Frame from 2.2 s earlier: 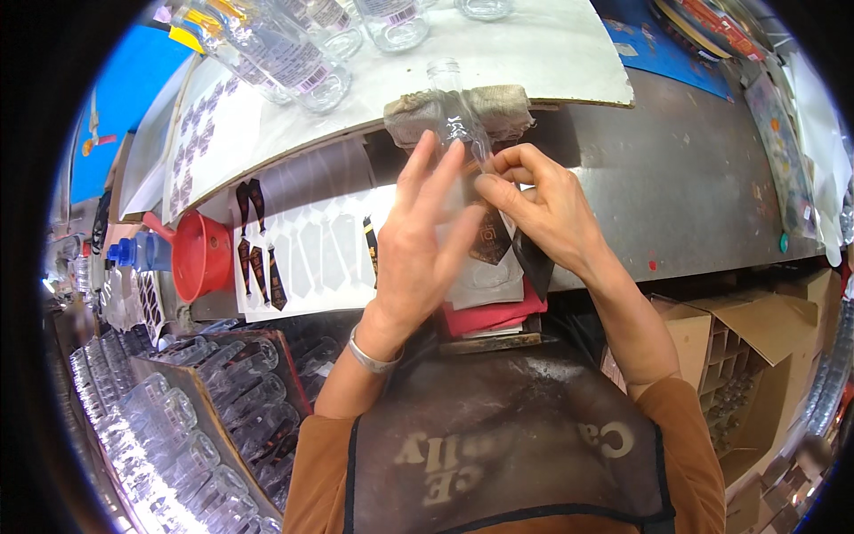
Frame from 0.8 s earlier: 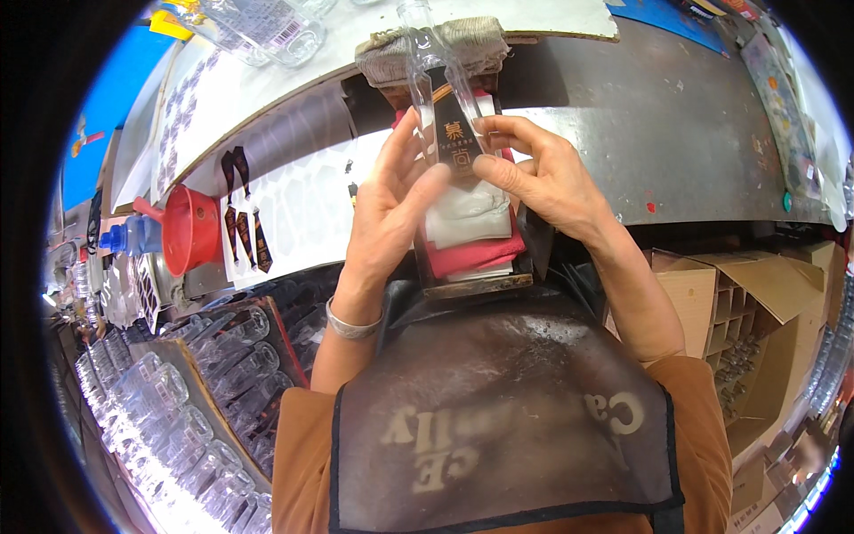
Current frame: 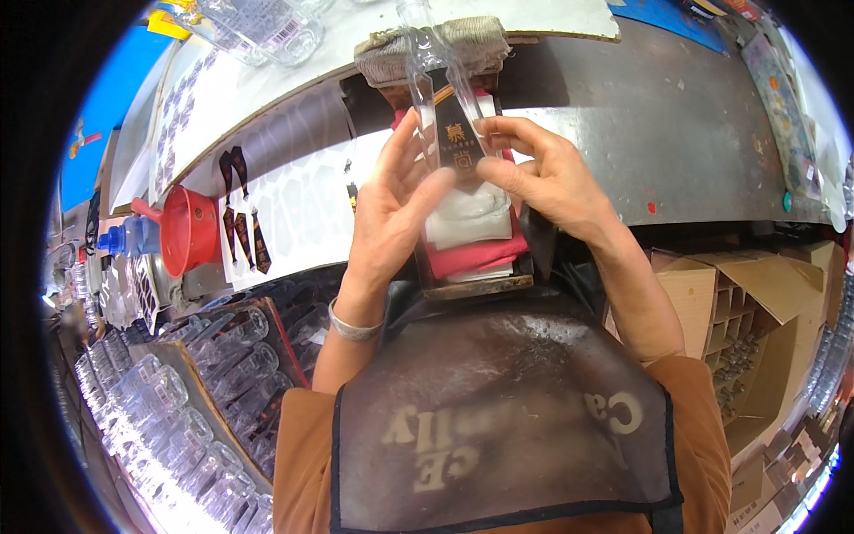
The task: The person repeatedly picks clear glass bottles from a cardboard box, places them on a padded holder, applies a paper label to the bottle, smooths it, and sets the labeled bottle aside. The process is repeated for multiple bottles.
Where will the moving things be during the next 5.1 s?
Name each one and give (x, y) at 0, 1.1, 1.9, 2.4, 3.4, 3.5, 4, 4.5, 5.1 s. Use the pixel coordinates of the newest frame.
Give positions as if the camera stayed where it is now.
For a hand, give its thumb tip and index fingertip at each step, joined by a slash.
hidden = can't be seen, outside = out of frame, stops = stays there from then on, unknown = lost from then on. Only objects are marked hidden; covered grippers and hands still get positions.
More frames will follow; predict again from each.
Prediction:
clear glass bottle: (452, 133) (440, 117) (450, 121) (450, 125) (454, 123) (455, 123) (448, 129) (447, 123) (441, 127)
black tie-shaped label: (455, 133) hidden (458, 142) (457, 144) (460, 144) (461, 144) (457, 143) (458, 134) (444, 107)
black scraper card: (539, 238) hidden (508, 135) (508, 133) (528, 92) (517, 68) (475, 76) (469, 207) hidden
left hand: (448, 174)/(414, 114) (406, 144)/(401, 109) (415, 67)/(448, 92) (410, 66)/(451, 86) (410, 59)/(460, 75) (413, 61)/(462, 76) (383, 66)/(455, 65) (352, 78)/(416, 86) (334, 115)/(373, 103)
right hand: (482, 162)/(481, 127) (485, 169)/(448, 156) (439, 59)/(472, 104) (429, 63)/(470, 101) (511, 44)/(497, 49) (517, 50)/(502, 34) (471, 83)/(445, 59) (494, 183)/(454, 172) (472, 182)/(443, 170)

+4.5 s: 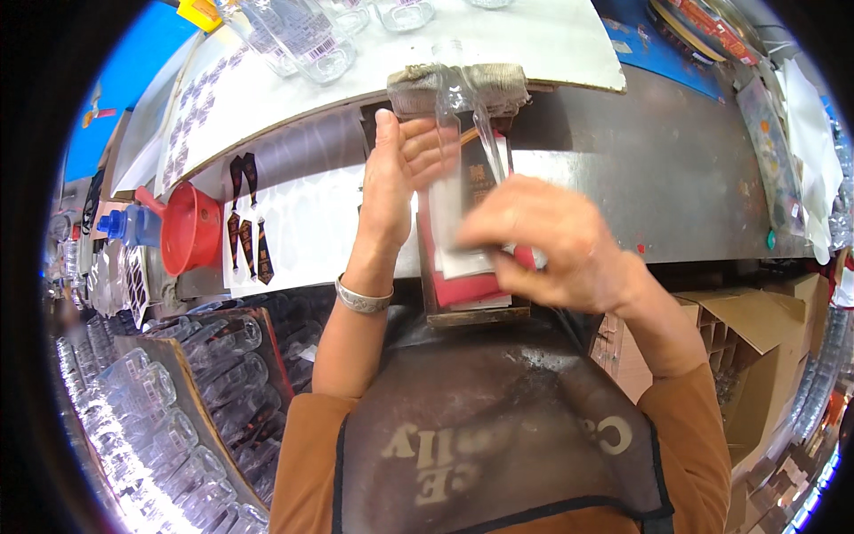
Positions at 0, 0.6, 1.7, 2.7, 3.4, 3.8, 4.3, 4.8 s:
clear glass bottle: (467, 163) (464, 167) (467, 167) (487, 151) (480, 159) (465, 160) (458, 158) (460, 166)
black tie-shaped label: (476, 174) (469, 149) (474, 157) (484, 164) (476, 171) (467, 170) hidden hidden
black scraper card: (483, 243) hidden (479, 198) hidden hidden hidden hidden hidden
clear barcode label: hidden hidden hidden hidden (220, 137) (407, 110) (462, 173) (466, 174)
left hand: (381, 107)/(434, 121) (361, 140)/(394, 132) (470, 257)/(417, 168) (298, 135)/(246, 109) (224, 159)/(216, 145) (415, 192)/(398, 125) (460, 198)/(464, 145) (458, 196)/(459, 142)
right hand: (506, 223)/(474, 210) (485, 220)/(463, 207) (518, 212)/(491, 193) (558, 221)/(561, 195) (505, 247)/(510, 187) (495, 255)/(505, 196) (491, 254)/(502, 192) (485, 187)/(489, 158)

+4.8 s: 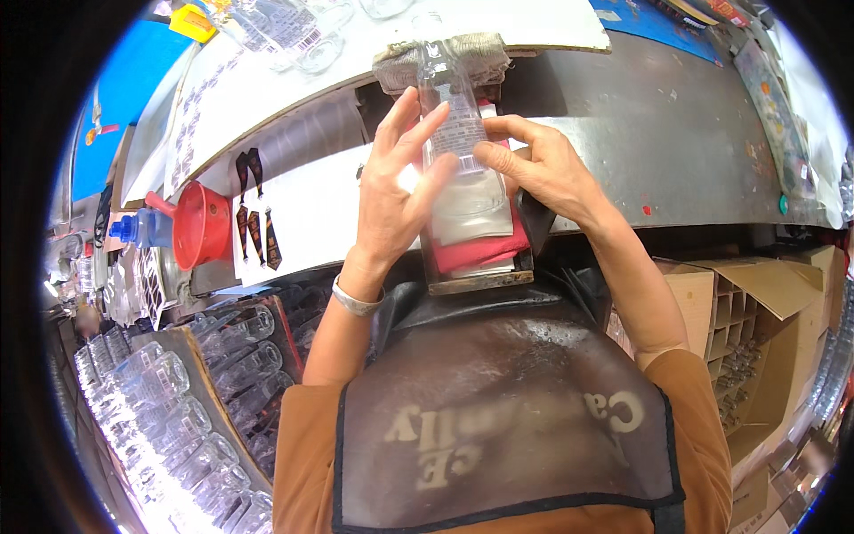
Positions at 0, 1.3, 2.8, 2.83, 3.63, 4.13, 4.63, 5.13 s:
clear glass bottle: (454, 136) (462, 134) (449, 138) (449, 139) (466, 125) outside outside outside
black scraper card: hidden (480, 46) (472, 180) (468, 212) (584, 161) (686, 7) hidden hidden
clear barcode label: (458, 140) (478, 146) (448, 157) (448, 161) (472, 163) (571, 27) outside outside
left hand: (450, 161)/(446, 109) (486, 223)/(400, 125) (455, 230)/(418, 149) (454, 231)/(418, 150) (421, 95)/(450, 93) (430, 157)/(430, 109) (402, 144)/(402, 113) (497, 137)/(514, 104)
right hand: (476, 150)/(482, 126) (475, 77)/(453, 51) (516, 182)/(499, 162) (509, 225)/(489, 209) (582, 120)/(560, 117) unknown

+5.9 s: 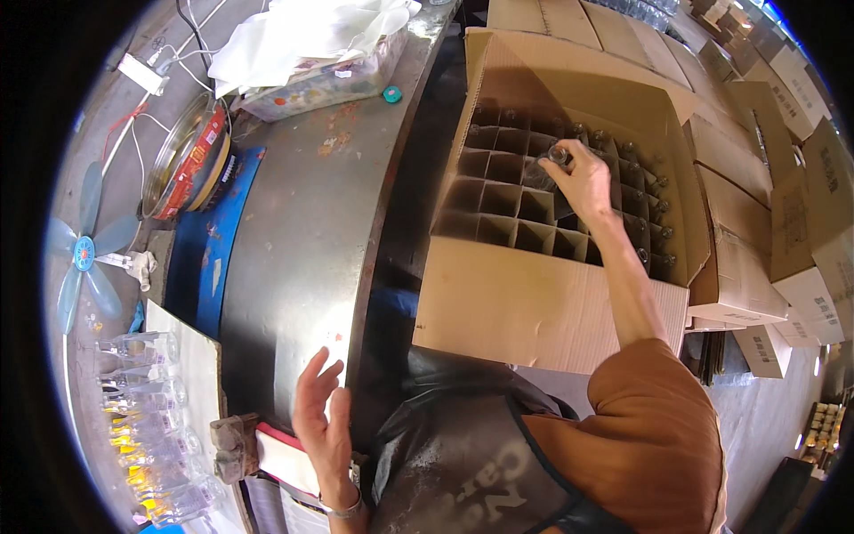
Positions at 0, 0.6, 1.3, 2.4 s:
black scraper card: (564, 203) (511, 154) (551, 123) hidden
clear glass bottle: (544, 168) (373, 316) (286, 377) (277, 424)
clear glass bottle: hidden hidden (513, 110) (525, 148)
left hand: (344, 386)/(325, 351) (416, 366)/(359, 312) (332, 396)/(285, 367) (313, 439)/(278, 418)
right hand: (545, 166)/(558, 151) (499, 103)/(505, 98) (543, 63)/(549, 60) (531, 78)/(541, 68)

